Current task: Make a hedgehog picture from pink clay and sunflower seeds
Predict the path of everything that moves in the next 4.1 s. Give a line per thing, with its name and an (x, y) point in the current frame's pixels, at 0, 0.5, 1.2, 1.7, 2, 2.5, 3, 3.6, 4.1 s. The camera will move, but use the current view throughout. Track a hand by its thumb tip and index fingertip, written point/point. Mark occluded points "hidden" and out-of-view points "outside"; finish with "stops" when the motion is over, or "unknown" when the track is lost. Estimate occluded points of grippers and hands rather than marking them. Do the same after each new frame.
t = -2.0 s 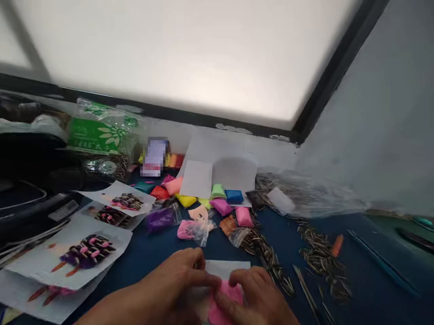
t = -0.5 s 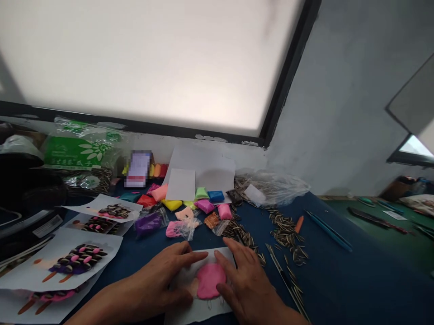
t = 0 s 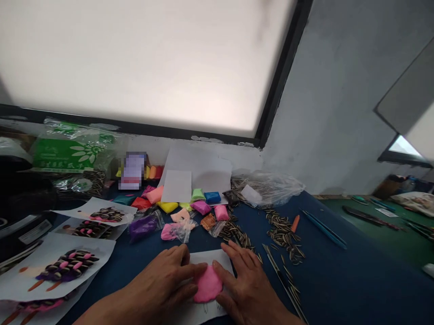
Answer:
left hand: (201, 282)/(205, 284) (197, 278)/(210, 269) (197, 284)/(210, 271) (200, 286)/(210, 272) (195, 301)/(208, 271) (192, 299)/(210, 272) (185, 303)/(209, 272) (187, 296)/(212, 270) (187, 298)/(211, 271)
right hand: (213, 293)/(210, 263) (213, 301)/(208, 270) (224, 277)/(216, 263) (216, 304)/(213, 276) (214, 305)/(213, 281) (221, 296)/(219, 275) (222, 292)/(217, 270) (219, 313)/(217, 275) (222, 299)/(215, 290)

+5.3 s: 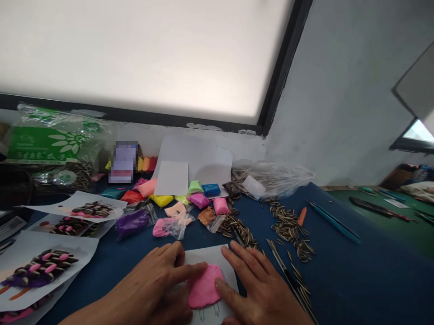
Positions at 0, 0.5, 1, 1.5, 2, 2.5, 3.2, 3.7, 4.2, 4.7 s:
left hand: (183, 302)/(210, 268) (181, 306)/(208, 273) (185, 305)/(208, 267) (181, 305)/(206, 269) (179, 304)/(206, 273) (179, 306)/(205, 270) (184, 312)/(206, 273) (186, 313)/(208, 271) (183, 309)/(207, 271) (180, 307)/(206, 270)
right hand: (215, 321)/(216, 279) (215, 303)/(210, 286) (208, 305)/(196, 284) (214, 297)/(211, 286) (205, 302)/(196, 274) (209, 290)/(211, 280) (216, 294)/(218, 276) (225, 290)/(223, 262) (219, 304)/(218, 269) (210, 320)/(219, 281)

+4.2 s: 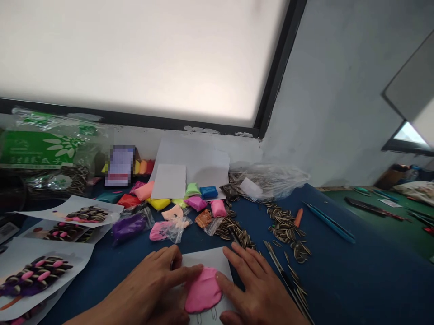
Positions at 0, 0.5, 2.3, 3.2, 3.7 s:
left hand: (181, 313)/(205, 274) (177, 312)/(203, 273) (177, 308)/(206, 262) (179, 306)/(205, 271) (178, 307)/(204, 272)
right hand: (217, 306)/(215, 272) (207, 324)/(216, 284) (233, 301)/(215, 285) (223, 312)/(208, 296) (227, 303)/(216, 289)

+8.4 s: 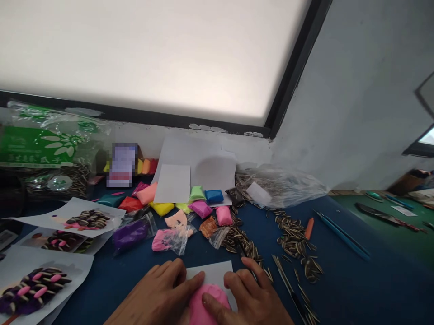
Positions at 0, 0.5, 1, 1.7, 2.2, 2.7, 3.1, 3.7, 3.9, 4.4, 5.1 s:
right hand: (220, 293)/(209, 293) (222, 288)/(210, 290) (223, 287)/(208, 284) (232, 288)/(216, 288) outside/(201, 294) outside/(196, 294) outside/(195, 301) (193, 313)/(198, 300) outside/(195, 300) outside/(192, 301) (199, 319)/(197, 293)

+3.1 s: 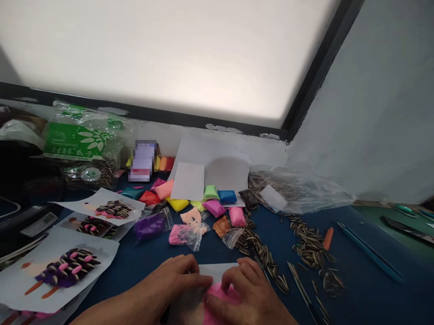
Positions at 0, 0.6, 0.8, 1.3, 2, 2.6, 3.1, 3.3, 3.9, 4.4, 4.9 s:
left hand: (180, 314)/(217, 287) (184, 314)/(216, 290) (178, 319)/(215, 289) outside/(215, 295) (183, 323)/(216, 284) (180, 322)/(215, 297) (197, 291)/(217, 291) (196, 294)/(220, 294) (193, 294)/(217, 287) (192, 295)/(216, 284) (181, 297)/(207, 273)
right hand: outside/(209, 299) (208, 311)/(211, 299) (205, 322)/(209, 298) (199, 323)/(206, 299) (215, 317)/(211, 291) (208, 314)/(214, 287) (232, 299)/(215, 293) (222, 305)/(211, 289) (229, 280)/(221, 284) (226, 282)/(214, 286) (220, 284)/(207, 286)

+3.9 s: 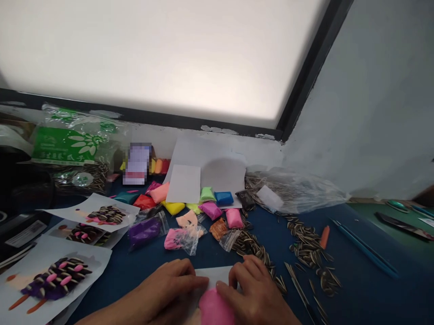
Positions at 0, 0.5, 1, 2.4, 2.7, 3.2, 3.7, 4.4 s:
left hand: (189, 301)/(214, 292) (188, 302)/(213, 289) (177, 304)/(204, 278) outside/(212, 298) outside/(212, 300) outside/(209, 299) outside/(212, 301) (171, 314)/(209, 294)
right hand: (227, 284)/(219, 288) (224, 286)/(211, 290) (217, 289)/(204, 291) (225, 300)/(209, 300) (215, 313)/(205, 315) (216, 318)/(206, 321) (215, 324)/outside (201, 311)/(201, 301)

